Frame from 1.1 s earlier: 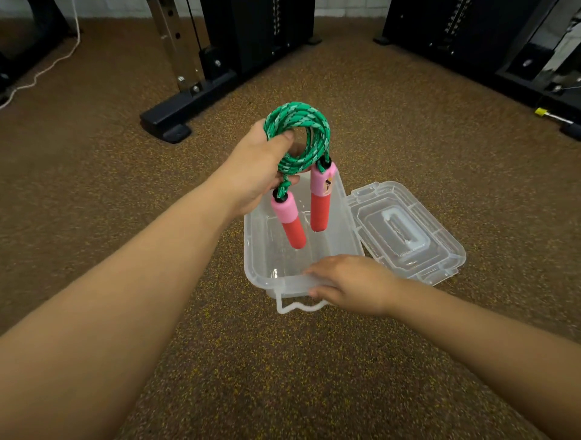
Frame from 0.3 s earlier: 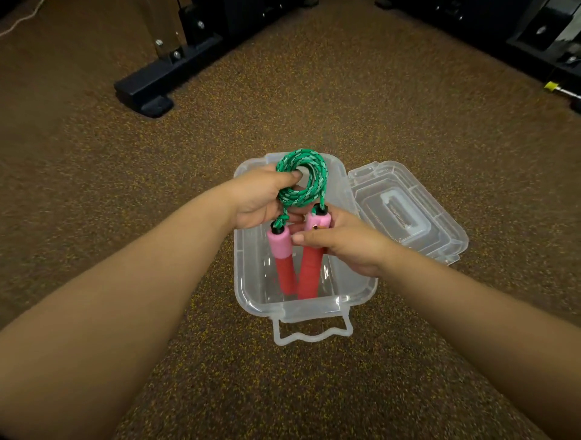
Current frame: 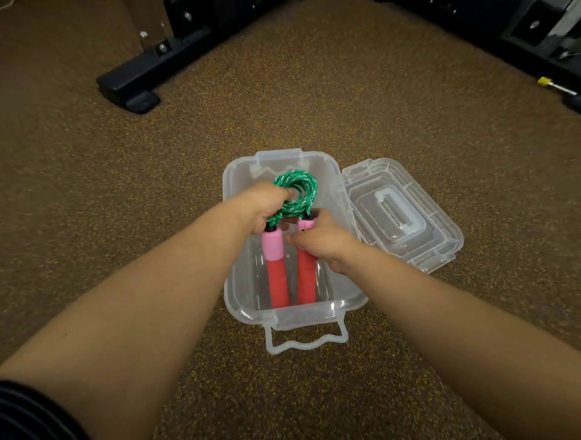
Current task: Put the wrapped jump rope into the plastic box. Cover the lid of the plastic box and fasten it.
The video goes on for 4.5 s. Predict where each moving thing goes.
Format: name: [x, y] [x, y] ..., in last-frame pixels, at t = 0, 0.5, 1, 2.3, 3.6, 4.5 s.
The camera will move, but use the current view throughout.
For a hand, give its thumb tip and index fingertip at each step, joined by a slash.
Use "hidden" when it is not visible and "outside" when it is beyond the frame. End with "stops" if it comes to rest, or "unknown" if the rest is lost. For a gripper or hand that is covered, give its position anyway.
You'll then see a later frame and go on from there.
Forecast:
green jump rope with pink and red handles: [291, 234] [287, 243] stops
clear plastic lid with handle: [399, 215] [399, 215] [399, 215] [413, 216] [341, 206] [294, 232]
left hand: [294, 194]/[297, 200] [299, 205]/[289, 208] [276, 246]/[275, 235] [402, 268]/[410, 220] [286, 187]/[296, 173] [240, 211]/[244, 205]
right hand: [288, 240]/[302, 216] [291, 249]/[297, 203] [295, 266]/[290, 236] [416, 277]/[405, 261] [402, 194]/[386, 178] [349, 216]/[333, 211]

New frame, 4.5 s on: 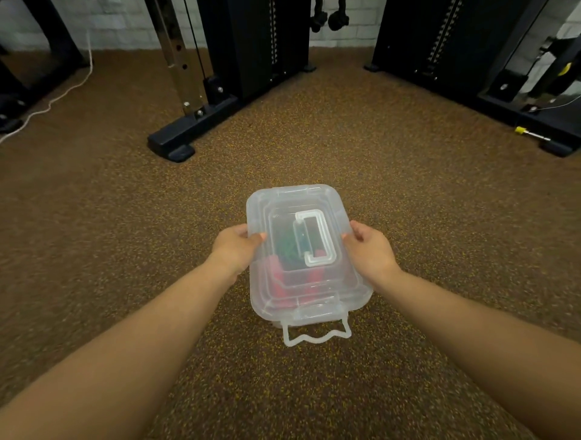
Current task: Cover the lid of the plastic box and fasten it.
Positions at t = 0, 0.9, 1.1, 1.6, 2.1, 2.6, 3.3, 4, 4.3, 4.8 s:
green jump rope with pink and red handles: [294, 263] [294, 263] [294, 263] [294, 263] [294, 263] [294, 274] [292, 285] stops
clear plastic box: [306, 265] [306, 265] [306, 265] [306, 265] [306, 265] [304, 273] [303, 284] stops
clear plastic lid with handle: [305, 249] [302, 254] [299, 257] [299, 257] [299, 257] [302, 262] [303, 274] stops
left hand: [263, 233]/[266, 229] [260, 238]/[243, 231] [302, 290]/[307, 247] [295, 343]/[310, 273] [300, 302]/[300, 252] [258, 259]/[264, 254] [282, 214]/[279, 195] [296, 200]/[292, 206] [292, 201]/[292, 198] [296, 200]/[290, 187]
right hand: [348, 236]/[335, 233] [341, 244]/[344, 232] [319, 305]/[311, 261] [322, 337]/[304, 285] [325, 268]/[315, 247] [345, 248]/[335, 244] [287, 242]/[291, 211] stops

